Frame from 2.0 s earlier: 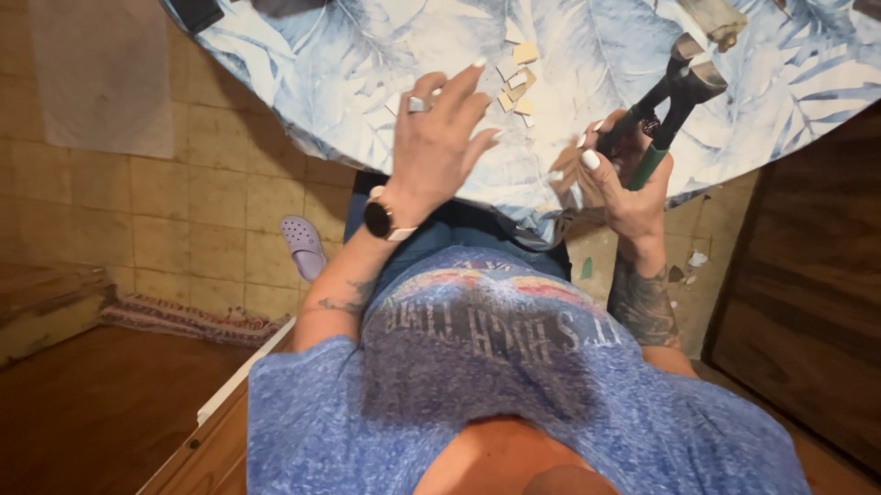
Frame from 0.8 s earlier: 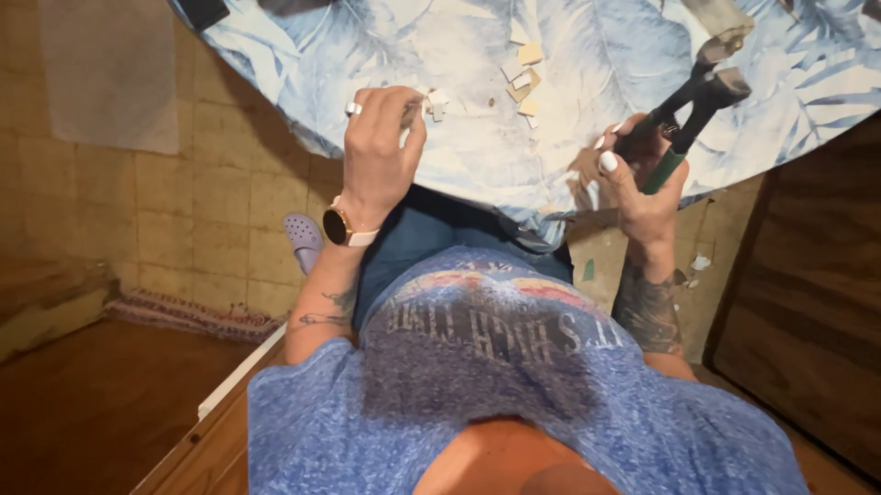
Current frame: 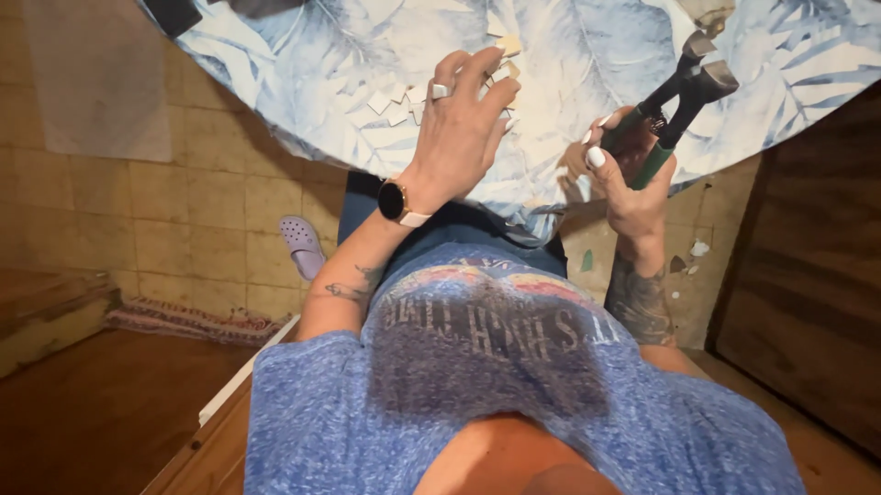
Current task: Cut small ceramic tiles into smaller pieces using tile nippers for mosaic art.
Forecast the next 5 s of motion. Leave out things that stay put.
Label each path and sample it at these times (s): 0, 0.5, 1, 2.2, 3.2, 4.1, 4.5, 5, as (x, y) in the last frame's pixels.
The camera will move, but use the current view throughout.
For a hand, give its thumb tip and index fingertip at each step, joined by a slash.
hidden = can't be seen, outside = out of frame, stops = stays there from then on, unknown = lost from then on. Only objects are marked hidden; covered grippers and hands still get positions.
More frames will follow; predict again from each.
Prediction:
green-handled tile nippers: (674, 104) (677, 101) (658, 99) (664, 100) (664, 90) (655, 89) stops
small white tile piece: hidden (510, 100) (485, 104) hidden hidden hidden hidden hidden
small white tile piece: hidden hidden hidden hidden (485, 56) (483, 52) (472, 69) hidden
left hand: (496, 115)/(506, 91) (490, 108)/(500, 85) (465, 112)/(483, 90) (436, 116)/(425, 103) (458, 85)/(460, 81) (495, 67)/(490, 45) (450, 74)/(463, 54) (458, 82)/(465, 55)
right hand: (592, 147)/(606, 124) (594, 144)/(606, 121) (577, 146)/(590, 124) (588, 144)/(600, 121) (588, 136)/(601, 111) (585, 135)/(598, 110) (574, 136)/(584, 113) (581, 142)/(594, 114)

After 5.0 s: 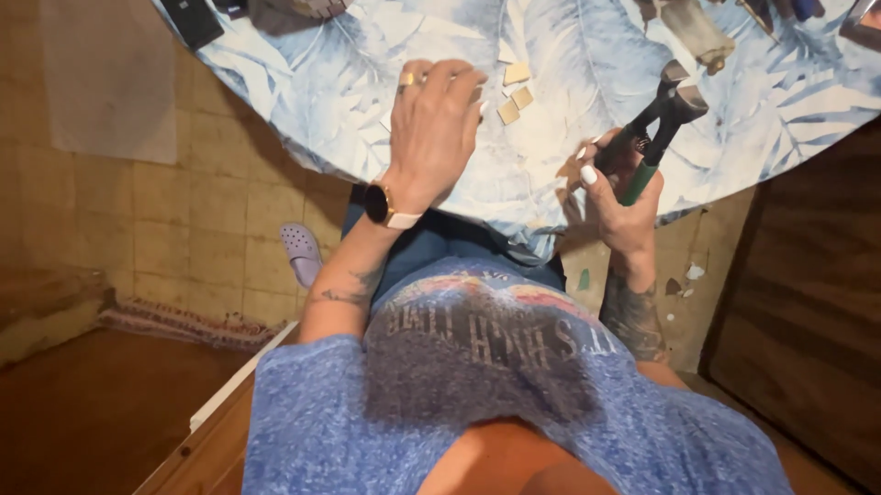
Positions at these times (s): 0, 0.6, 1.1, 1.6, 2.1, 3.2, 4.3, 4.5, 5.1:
green-handled tile nippers: (654, 127) (665, 134) (609, 125) (587, 136) (612, 128) (608, 97) (567, 79) (563, 86) (561, 118)
white tile with tan back: (508, 113) (509, 113) (508, 131) (503, 128) hidden (486, 112) (471, 106) (471, 107) (481, 137)
left hand: (471, 108)/(479, 84) (503, 125)/(501, 103) (489, 132)/(508, 108) (496, 120)/(510, 97) (444, 150)/(449, 134) (469, 97)/(503, 89) (456, 89)/(478, 75) (450, 91)/(478, 82) (482, 131)/(481, 160)
right hand: (587, 171)/(601, 144) (593, 172)/(605, 147) (523, 164)/(556, 131) (525, 172)/(551, 138) (544, 159)/(558, 140) (522, 163)/(550, 122) (473, 120)/(498, 96) (478, 120)/(499, 98) (482, 148)/(503, 134)

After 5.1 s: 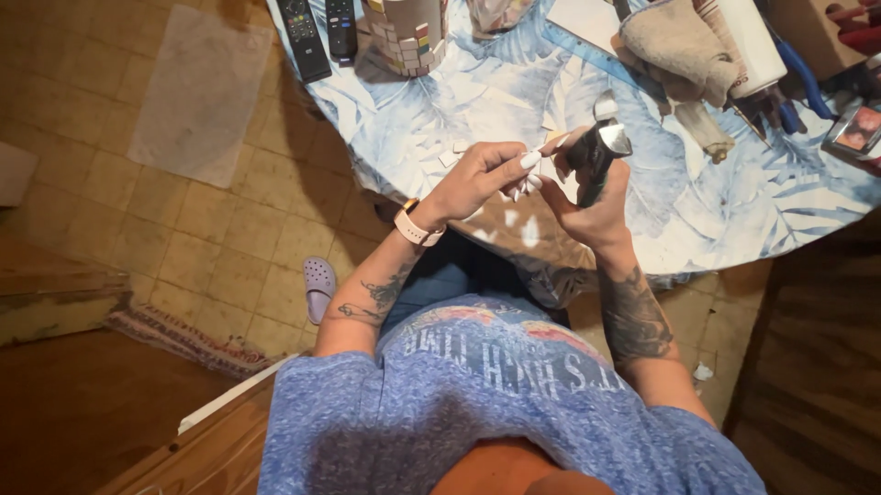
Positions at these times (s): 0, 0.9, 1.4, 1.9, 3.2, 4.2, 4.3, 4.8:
green-handled tile nippers: (597, 154) (609, 174) (590, 164) (595, 180) (620, 193) (643, 214) (650, 217) (654, 241)
white tile with tan back: (533, 161) (534, 170) (537, 176) (530, 192) (532, 185) (581, 179) (597, 182) (621, 210)
left hand: (533, 160)/(527, 185) (532, 166)/(519, 187) (528, 183)/(543, 158) (522, 188)/(514, 211) (532, 184)/(530, 208) (581, 173)/(569, 194) (600, 180)/(574, 199) (618, 203)/(596, 216)
right hand: (531, 171)/(550, 161) (581, 197)/(566, 197) (561, 194)/(574, 185) (528, 212)/(553, 188) (579, 210)/(587, 217) (657, 244)/(663, 226) (680, 255)/(675, 239) (701, 284)/(693, 242)

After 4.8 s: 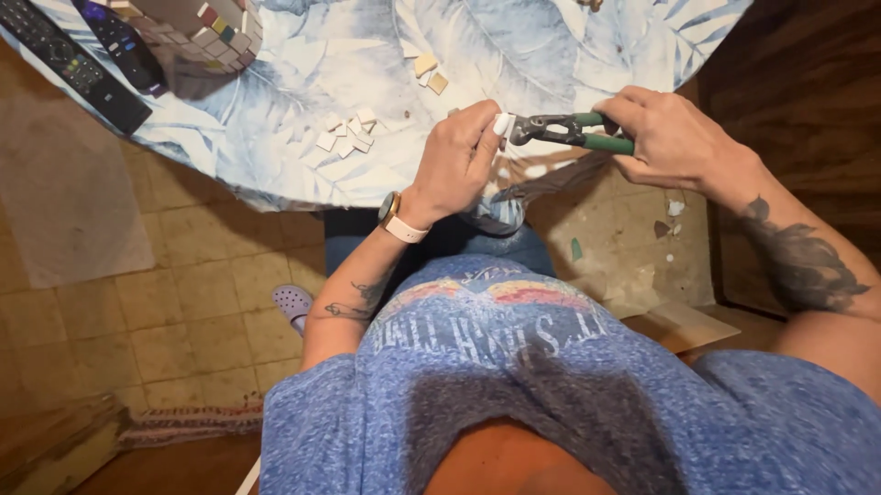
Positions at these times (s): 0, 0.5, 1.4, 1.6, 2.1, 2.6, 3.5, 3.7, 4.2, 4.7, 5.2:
green-handled tile nippers: (564, 129) (576, 128) (587, 127) (589, 127) (593, 122) (592, 125) stops
white tile with tan back: (507, 125) (519, 122) (535, 119) (535, 118) (536, 120) (535, 123) (544, 121) stops
left hand: (499, 121)/(488, 141) (511, 122)/(506, 138) (527, 116)/(516, 133) (528, 118)/(521, 134) (531, 121)/(518, 138) (529, 124)/(519, 138) (539, 124)/(528, 135) stops
right hand: (624, 152)/(601, 113) (634, 148)/(627, 126) (643, 151)/(625, 109) (638, 142)/(636, 123) (649, 147)/(630, 102) (647, 144)/(633, 117) (649, 145)/(634, 115) (645, 147)/(634, 119) (648, 141)/(640, 121) (649, 148)/(631, 111) (646, 148)/(635, 122)

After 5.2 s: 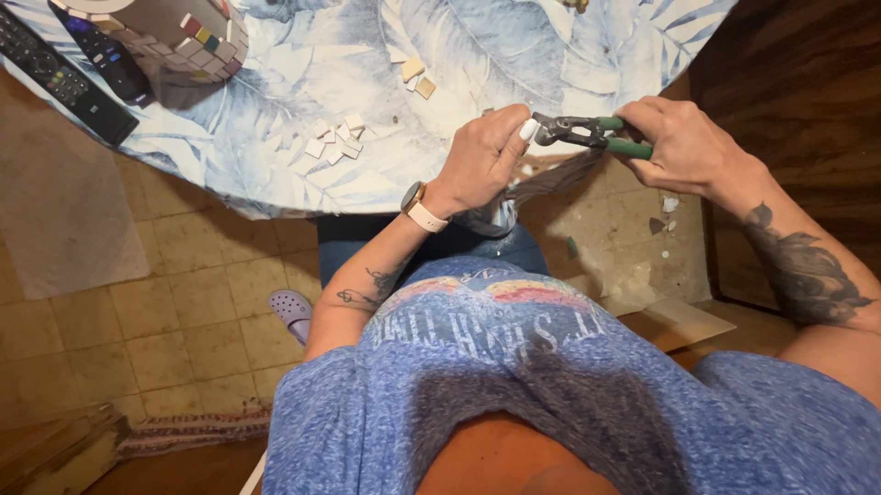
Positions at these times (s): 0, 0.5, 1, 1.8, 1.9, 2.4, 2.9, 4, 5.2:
green-handled tile nippers: (584, 132) (585, 134) (583, 134) (588, 128) (604, 119) (617, 114) (698, 135) (557, 90) (521, 102)
white tile with tan back: (530, 129) (528, 123) (529, 121) (511, 124) (491, 125) (396, 129) (308, 132) stops
white tile with tan back: (425, 88) (425, 88) (425, 88) (425, 88) (425, 88) (425, 88) (425, 88) (408, 87) (469, 110)
left hand: (527, 131)/(520, 141) (524, 121)/(512, 137) (525, 123)/(513, 136) (494, 128)/(503, 136) (429, 138)/(433, 135) (349, 143)/(298, 113) (616, 196)/(636, 138) (390, 91)/(408, 69) (463, 106)/(464, 128)
right hand: (632, 150)/(621, 124) (633, 152)/(620, 125) (629, 153)/(615, 123) (624, 148)/(620, 130) (619, 141)/(623, 131) (610, 145)/(624, 154) (657, 166)/(635, 152) (532, 135)/(512, 128) (476, 118)/(496, 102)

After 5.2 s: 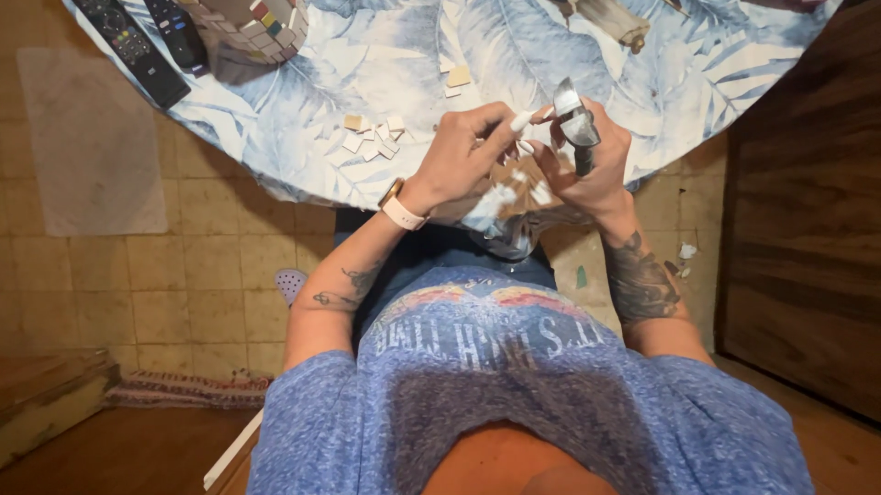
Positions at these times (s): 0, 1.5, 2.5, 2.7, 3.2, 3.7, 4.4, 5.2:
green-handled tile nippers: (577, 127) (596, 149) (604, 150) (606, 152) (611, 151) (626, 136) (679, 169) (683, 144)
white tile with tan back: (523, 125) (542, 135) (552, 141) (554, 142) (561, 139) (451, 128) hidden hidden
left hand: (518, 120)/(515, 142) (532, 131)/(527, 147) (546, 138)/(534, 153) (549, 138)/(537, 153) (556, 137)/(543, 152) (439, 139)/(441, 143) (450, 119)/(436, 101) (386, 130)/(406, 114)
right hand: (529, 134)/(552, 122) (640, 166)/(651, 161) (647, 170)/(650, 158) (654, 175)/(652, 160) (649, 167)/(656, 159) (633, 165)/(635, 155) (629, 176)/(619, 167) (634, 170)/(617, 150)

